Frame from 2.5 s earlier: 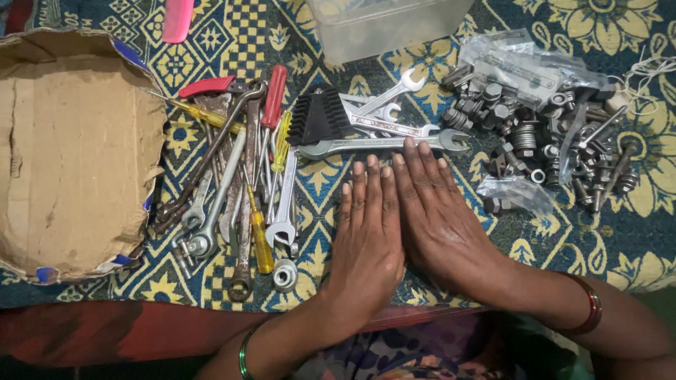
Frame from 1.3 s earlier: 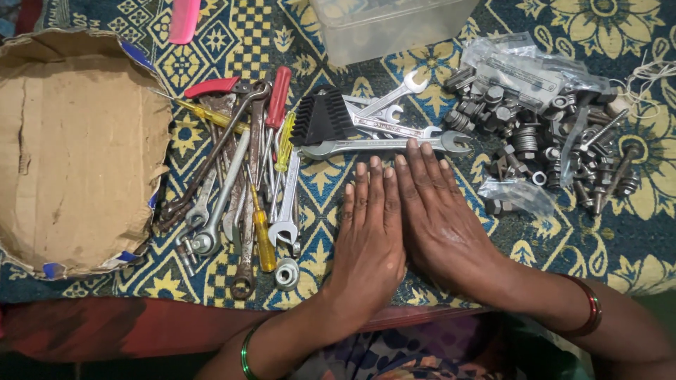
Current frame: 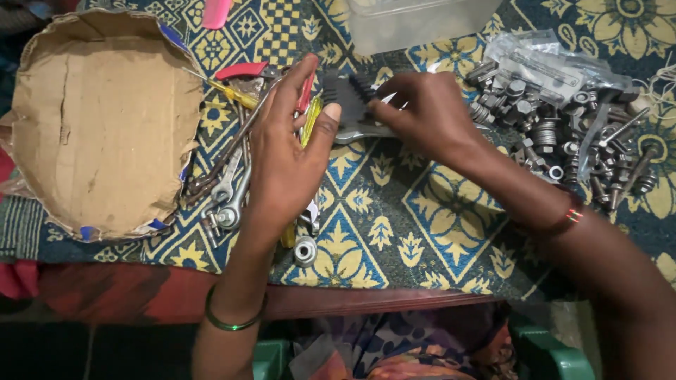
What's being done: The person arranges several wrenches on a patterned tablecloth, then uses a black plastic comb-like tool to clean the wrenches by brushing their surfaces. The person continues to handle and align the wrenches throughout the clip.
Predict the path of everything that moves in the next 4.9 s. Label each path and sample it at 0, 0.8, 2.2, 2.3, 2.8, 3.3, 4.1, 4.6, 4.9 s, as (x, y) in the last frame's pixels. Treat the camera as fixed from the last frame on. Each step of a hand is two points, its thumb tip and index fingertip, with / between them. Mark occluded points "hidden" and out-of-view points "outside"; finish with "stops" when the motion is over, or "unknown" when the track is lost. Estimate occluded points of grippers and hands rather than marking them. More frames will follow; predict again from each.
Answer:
black plastic comb-like wrench holder: (344, 97) (298, 74) (368, 120) (366, 120) (372, 121) (308, 97) (350, 79) (348, 93) (355, 99)
largest silver open-end wrench: (364, 132) (390, 142) (395, 155) (395, 156) (387, 159) (366, 186) (387, 127) (380, 127) (373, 126)
left hand: (333, 110)/(306, 58) (301, 117)/(303, 86) (281, 131)/(360, 108) (286, 141)/(357, 104) (329, 146)/(348, 110) (285, 115)/(296, 126) (272, 131)/(300, 88) (334, 132)/(342, 127) (346, 136)/(355, 127)
right hand: (378, 106)/(383, 93) (408, 160)/(403, 141) (435, 139)/(416, 141) (439, 140)/(418, 143) (415, 165)/(419, 148) (409, 212)/(409, 207) (433, 143)/(424, 143) (426, 147)/(420, 141) (422, 151)/(420, 143)

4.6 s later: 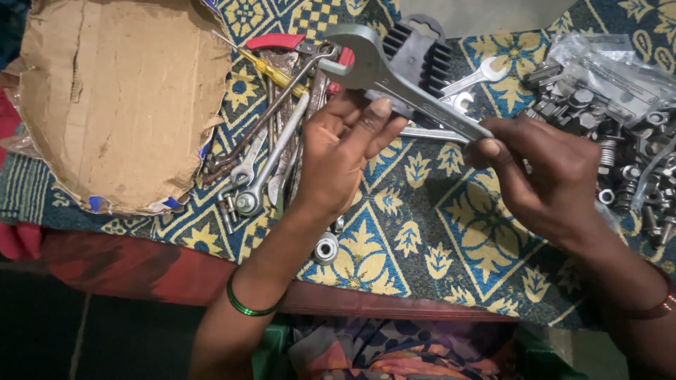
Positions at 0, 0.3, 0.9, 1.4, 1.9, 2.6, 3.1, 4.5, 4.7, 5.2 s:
black plastic comb-like wrench holder: (412, 63) (420, 71) (420, 78) (423, 78) (412, 68) (470, 54) (460, 148) (268, 23) (271, 30) (213, 28)
largest silver open-end wrench: (433, 108) (424, 105) (417, 110) (413, 111) (403, 113) (447, 113) (469, 187) (319, 51) (318, 59) (264, 53)
left hand: (382, 107)/(391, 103) (395, 114)/(405, 104) (401, 120)/(411, 106) (402, 121)/(407, 101) (385, 108)/(393, 108) (337, 141)/(406, 61) (445, 174)/(454, 172) (251, 52)/(276, 38) (254, 57)/(282, 43) (183, 39)/(217, 20)
right hand: (484, 137)/(478, 129) (477, 142)/(477, 131) (468, 153)/(470, 129) (458, 155)/(459, 126) (506, 136)/(486, 101) (514, 138)/(492, 123) (533, 177)/(512, 155) (459, 149)/(452, 116) (456, 153)/(448, 122) (349, 169)/(335, 154)

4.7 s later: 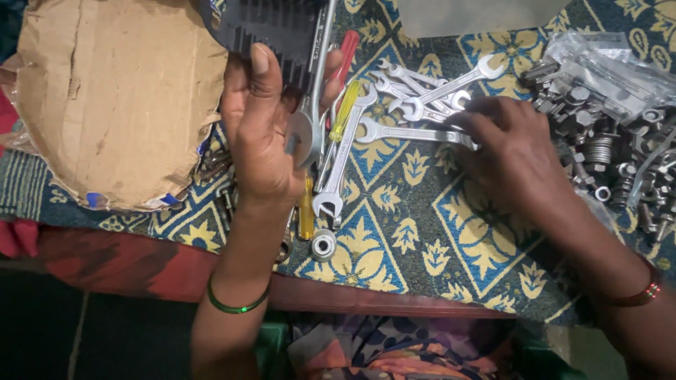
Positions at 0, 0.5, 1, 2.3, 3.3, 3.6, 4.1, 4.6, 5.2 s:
black plastic comb-like wrench holder: (272, 30) (215, 29) (254, 27) (354, 52) (360, 58) (358, 58) (359, 58) (347, 51) (320, 70)
largest silver open-end wrench: (320, 58) (265, 54) (305, 53) (399, 68) (406, 74) (404, 73) (402, 77) (380, 75) (343, 105)
long bright silver open-end wrench: (344, 151) (337, 153) (418, 202) (495, 124) (496, 170) stops
long matte silver open-end wrench: (416, 134) (416, 134) (416, 134) (416, 134) (416, 134) (416, 134) (415, 124) (448, 136) (463, 148)
shiny chrome open-end wrench: (438, 116) (438, 116) (438, 116) (438, 116) (465, 117) (465, 97) (471, 108) stops
left hand: (256, 57)/(284, 42) (186, 40)/(219, 21) (234, 45)/(265, 29) (345, 73)/(362, 58) (350, 78)/(364, 65) (349, 77)/(363, 62) (349, 77)/(364, 74) (333, 60)/(347, 65) (315, 86)/(321, 74)
right hand: (460, 153)/(453, 121) (352, 169)/(338, 154) (426, 202)/(418, 187) (490, 135)/(472, 115) (496, 147)/(489, 119) (492, 116)/(483, 100) (462, 160)/(428, 121) (479, 161)/(471, 135) (490, 158)/(482, 138)

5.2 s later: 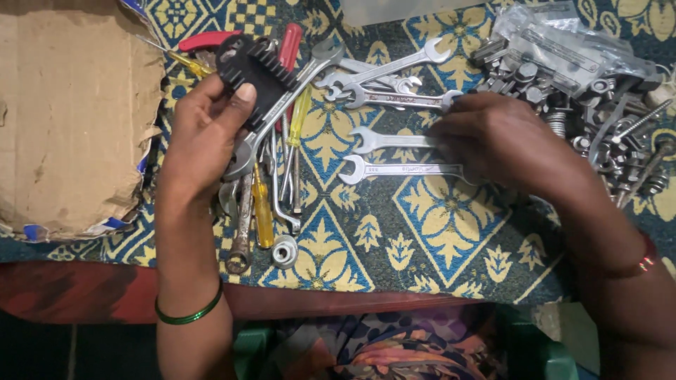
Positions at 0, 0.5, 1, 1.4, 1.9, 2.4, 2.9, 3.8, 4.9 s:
black plastic comb-like wrench holder: (255, 74) (269, 78) (277, 89) (284, 98) stops
largest silver open-end wrench: (283, 108) (290, 109) (297, 108) stops
long matte silver open-end wrench: (408, 140) (404, 150) (401, 159) (419, 162) (420, 166) (409, 163) stops
shiny chrome open-end wrench: (402, 99) (402, 99) (402, 99) (402, 99) (402, 99) (402, 103) (404, 123) stops
left hand: (250, 91)/(258, 77) (276, 113)/(246, 59) (324, 111)/(305, 70) (387, 217)/(386, 152) (382, 208)/(384, 164) (349, 147)/(354, 115) (350, 155)/(354, 125) (364, 165)/(369, 138) (364, 171)/(367, 144)
right hand: (439, 147)/(429, 127) (436, 158)/(425, 137) (429, 169)/(417, 148) (478, 149)/(460, 132) (468, 160)/(456, 149) (441, 125)/(432, 99) (445, 138)/(431, 120) (445, 238)/(425, 232) (460, 190)/(440, 192)

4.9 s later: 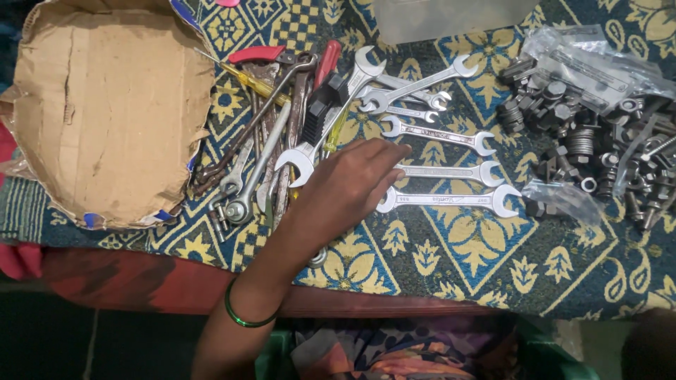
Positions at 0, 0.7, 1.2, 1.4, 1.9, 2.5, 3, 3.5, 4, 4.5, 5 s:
shiny chrome open-end wrench: (437, 134) (439, 129) (442, 138) (440, 143) (444, 141) (489, 109) (532, 108) (514, 133) (514, 133) (514, 133) (513, 124)
medium silver open-end wrench: (421, 83) (421, 83) (421, 83) (421, 83) (421, 83) (421, 83) (421, 83) (421, 83) (426, 73) (438, 152) (443, 151)
left hand: (401, 175)/(405, 149) (396, 184)/(402, 156) (385, 166)/(391, 136) (386, 169)/(392, 139) (385, 170)/(390, 147) (387, 171)/(392, 148) (387, 174)/(391, 147) (390, 176)/(394, 149) (392, 162)/(393, 141) (398, 165)/(403, 137) (379, 167)/(400, 146)
right hand: (496, 199)/(476, 200) (477, 135)/(471, 121) (470, 145)/(462, 134) (471, 147)/(461, 134) (472, 149)/(464, 135) (519, 130)/(518, 107) (578, 122)/(574, 108) (509, 104)/(502, 81) (457, 79)/(467, 65) (470, 167)/(464, 145) (501, 137)/(496, 111)

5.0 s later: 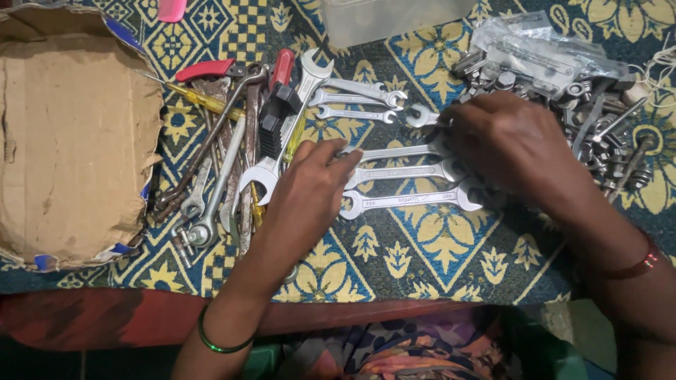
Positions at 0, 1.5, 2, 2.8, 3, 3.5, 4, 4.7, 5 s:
shiny chrome open-end wrench: (459, 118) (527, 64) stops
smaller silver open-end wrench: (359, 90) (346, 90) (373, 138) (380, 135) (380, 135) (380, 135) (385, 135) (392, 132) (392, 133)
small slim silver open-end wrench: (352, 99) (347, 101) (385, 149) (392, 143) (393, 145) (407, 146) stops
left hand: (339, 174)/(357, 150) (328, 179)/(353, 149) (347, 174)/(355, 155) (354, 180)/(356, 156) (353, 180)/(356, 156) (355, 179)/(355, 154) (343, 167)/(346, 131) (355, 171)/(357, 136) (357, 171)/(352, 137)
right hand: (454, 131)/(446, 106) (362, 120)/(358, 86) (407, 147)/(400, 133) (410, 139)/(402, 124) (406, 152)/(403, 136) (417, 102)/(410, 91) (451, 115)/(443, 101) (449, 130)/(447, 119) (444, 141)/(446, 131)

